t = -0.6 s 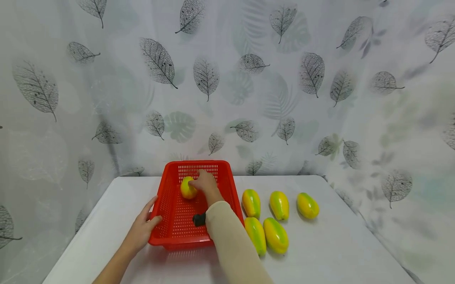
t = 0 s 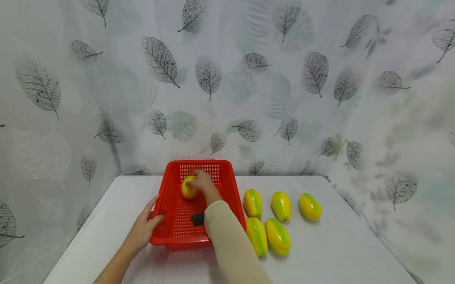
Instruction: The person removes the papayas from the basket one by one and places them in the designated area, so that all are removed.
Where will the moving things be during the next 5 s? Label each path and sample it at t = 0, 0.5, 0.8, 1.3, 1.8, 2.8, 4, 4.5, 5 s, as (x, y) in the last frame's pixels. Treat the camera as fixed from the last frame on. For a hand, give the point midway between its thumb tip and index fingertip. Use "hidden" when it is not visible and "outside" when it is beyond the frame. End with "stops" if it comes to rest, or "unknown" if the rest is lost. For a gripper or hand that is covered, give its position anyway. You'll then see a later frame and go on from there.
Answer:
yellow-green papaya: (189, 188) (189, 188) (190, 188) (190, 182) (189, 175) (206, 171) (229, 173) (238, 177) (247, 181)
right hand: (191, 179) (189, 183) (189, 183) (189, 176) (189, 170) (207, 165) (230, 168) (239, 173) (248, 177)

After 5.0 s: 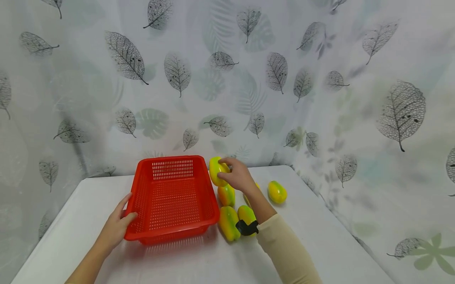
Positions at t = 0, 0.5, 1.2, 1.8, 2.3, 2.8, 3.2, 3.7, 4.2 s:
yellow-green papaya: (219, 171) (226, 175) (240, 181) (250, 188) (260, 196) (268, 202) (271, 208) (275, 214) (273, 219)
right hand: (219, 168) (227, 172) (240, 177) (252, 183) (263, 192) (270, 199) (274, 205) (276, 210) (274, 215)

